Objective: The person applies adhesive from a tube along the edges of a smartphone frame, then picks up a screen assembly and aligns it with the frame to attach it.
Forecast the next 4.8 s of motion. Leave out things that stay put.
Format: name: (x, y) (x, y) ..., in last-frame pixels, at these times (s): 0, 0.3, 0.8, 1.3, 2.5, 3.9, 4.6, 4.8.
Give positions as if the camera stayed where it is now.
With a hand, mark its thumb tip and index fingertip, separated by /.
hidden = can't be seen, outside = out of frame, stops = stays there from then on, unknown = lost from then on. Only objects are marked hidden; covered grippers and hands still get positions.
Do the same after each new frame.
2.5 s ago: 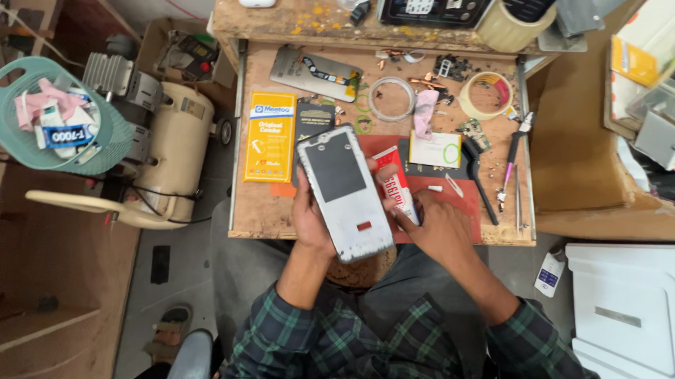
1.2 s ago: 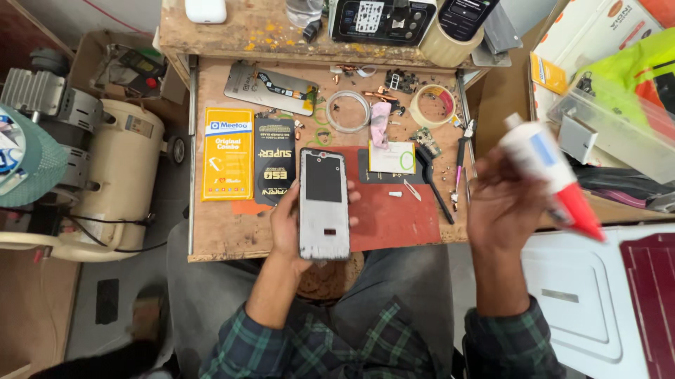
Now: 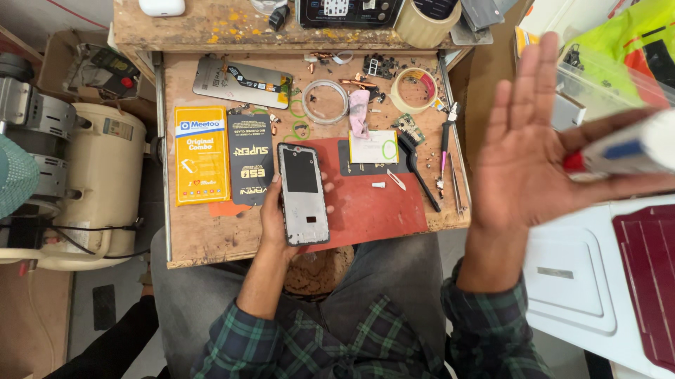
silver and black smartphone frame: (303, 195) (304, 195) (290, 193) (269, 192) (281, 193) stops
red and white adhesive tube: (628, 151) (647, 197) (439, 147) (361, 181) (355, 184) stops
left hand: (274, 175)/(312, 166) (275, 175)/(313, 166) (257, 176)/(294, 160) (235, 176)/(271, 157) (249, 176)/(285, 163) stops
right hand: (653, 191)/(628, 127) outside/(673, 171) (471, 150)/(415, 160) (362, 180)/(332, 175) (448, 37)/outside (498, 27)/(481, 13) (571, 21)/(579, 2) (410, 102)/(414, 79)

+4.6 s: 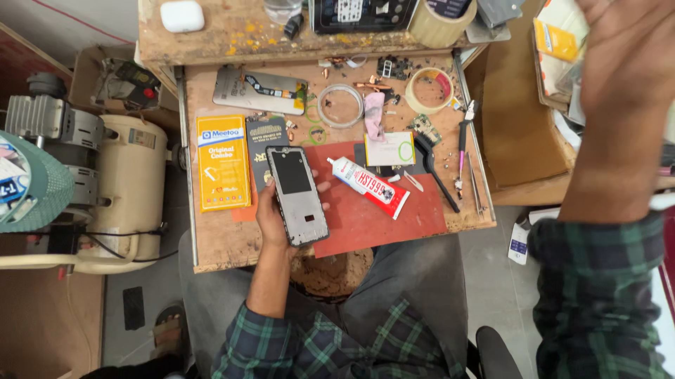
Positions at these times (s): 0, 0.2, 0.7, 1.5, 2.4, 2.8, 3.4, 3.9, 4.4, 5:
silver and black smartphone frame: (297, 196) (298, 193) (303, 192) (312, 197) (309, 195) (289, 190) (286, 189) (296, 188) (304, 190) (307, 190)
red and white adhesive tube: (370, 186) (370, 186) (370, 186) (370, 186) (370, 186) (370, 186) (370, 178) (436, 125) (415, 105) (420, 110)
small pink cloth: (373, 115) (373, 115) (381, 121) (326, 229) (414, 311) (395, 90) (395, 90) (395, 90) (395, 90) (377, 106)
left hand: (268, 180)/(299, 164) (269, 178)/(303, 165) (274, 176)/(303, 164) (297, 179)/(299, 159) (276, 178)/(303, 160) (253, 178)/(292, 158) (254, 180)/(287, 158) (268, 179)/(300, 161) (278, 179)/(311, 169) (280, 179)/(314, 171)
right hand: (594, 12)/outside (425, 102)/(428, 79) (391, 123)/(395, 119) (339, 242)/(313, 230) (421, 292)/(409, 297) (380, 164)/(380, 142) (358, 188)/(361, 156) (422, 134)/(428, 108) (417, 116)/(401, 95) (417, 125)/(409, 94)

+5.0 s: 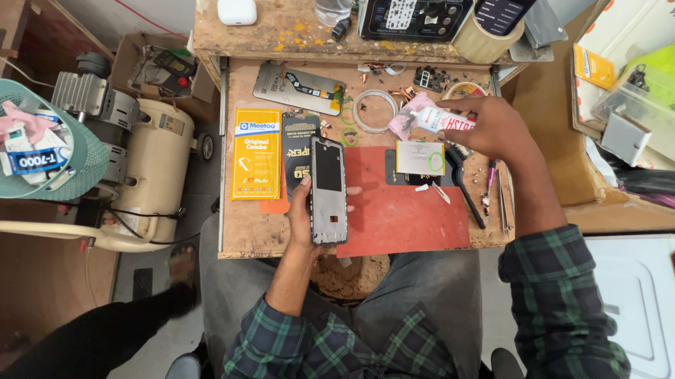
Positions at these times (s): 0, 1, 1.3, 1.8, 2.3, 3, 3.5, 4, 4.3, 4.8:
silver and black smartphone frame: (329, 191) (352, 230) (373, 257) (385, 266) (346, 194) (335, 189) stops
red and white adhesive tube: (452, 123) (517, 197) (578, 195) (585, 190) (570, 199) (611, 151) (636, 140) (662, 155) (672, 165) (661, 164)
left hand: (305, 177)/(338, 172) (316, 189)/(381, 177) (331, 209)/(414, 206) (350, 210)/(429, 213) (323, 178)/(362, 168) (313, 177)/(349, 164) stops
right hand: (445, 138)/(441, 106) (512, 202)/(505, 143) (610, 232)/(567, 162) (618, 218)/(573, 177) (591, 214)/(542, 172) (629, 142)/(574, 103) (665, 175)/(625, 90) outside/(674, 98) outside (671, 201)/(650, 119)

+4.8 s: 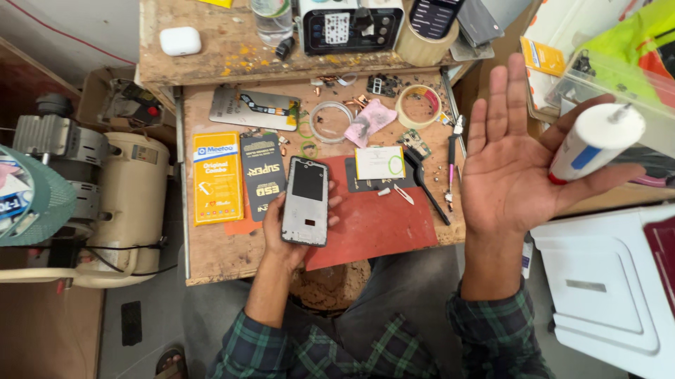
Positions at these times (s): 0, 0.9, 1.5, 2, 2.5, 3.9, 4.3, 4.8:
silver and black smartphone frame: (305, 201) (309, 197) (314, 198) (322, 201) (329, 204) stops
red and white adhesive tube: (592, 144) (519, 338) (502, 359) (387, 224) (358, 242) (353, 244) stops
left hand: (283, 193)/(318, 177) (282, 189)/(320, 180) (290, 187)/(328, 178) (293, 190)/(326, 188) (301, 193)/(327, 192) stops
right hand: (616, 177)/(585, 102) (586, 378)/(521, 285) (546, 362)/(542, 326) (354, 237)/(353, 199) (314, 249)/(319, 218) (308, 246)/(315, 216) stops

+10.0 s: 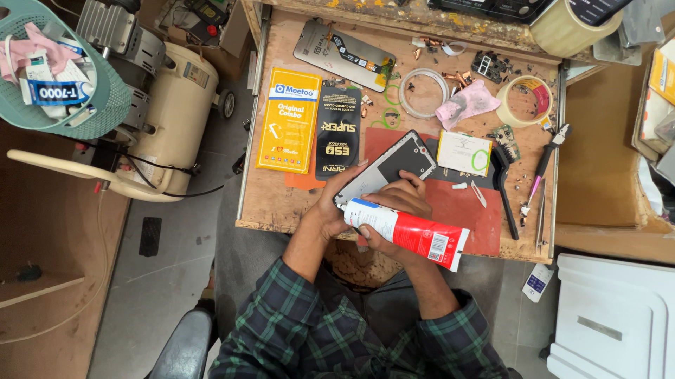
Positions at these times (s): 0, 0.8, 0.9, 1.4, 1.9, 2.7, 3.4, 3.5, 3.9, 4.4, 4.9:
silver and black smartphone frame: (384, 181) (383, 181) (383, 181) (367, 183) (358, 196) (350, 180) (383, 187) (385, 187) stops
red and white adhesive tube: (405, 231) (407, 230) (407, 229) (423, 214) (489, 211) (553, 214) (424, 225) (421, 224) (414, 221) stops
left hand: (358, 165)/(384, 169) (359, 164)/(383, 170) (359, 164)/(383, 169) (348, 164)/(373, 172) (303, 153)/(348, 180) (330, 182)/(326, 177) (379, 187)/(375, 168) (383, 192)/(382, 169) (387, 196)/(393, 170) (387, 197)/(390, 174) (389, 200)/(390, 175)
right hand: (357, 227)/(365, 198) (360, 226)/(367, 199) (361, 226)/(367, 200) (390, 222)/(381, 192) (494, 231)/(456, 185) (575, 243)/(539, 194) (383, 216)/(395, 179) (377, 213)/(393, 178) (370, 212)/(384, 178) stops

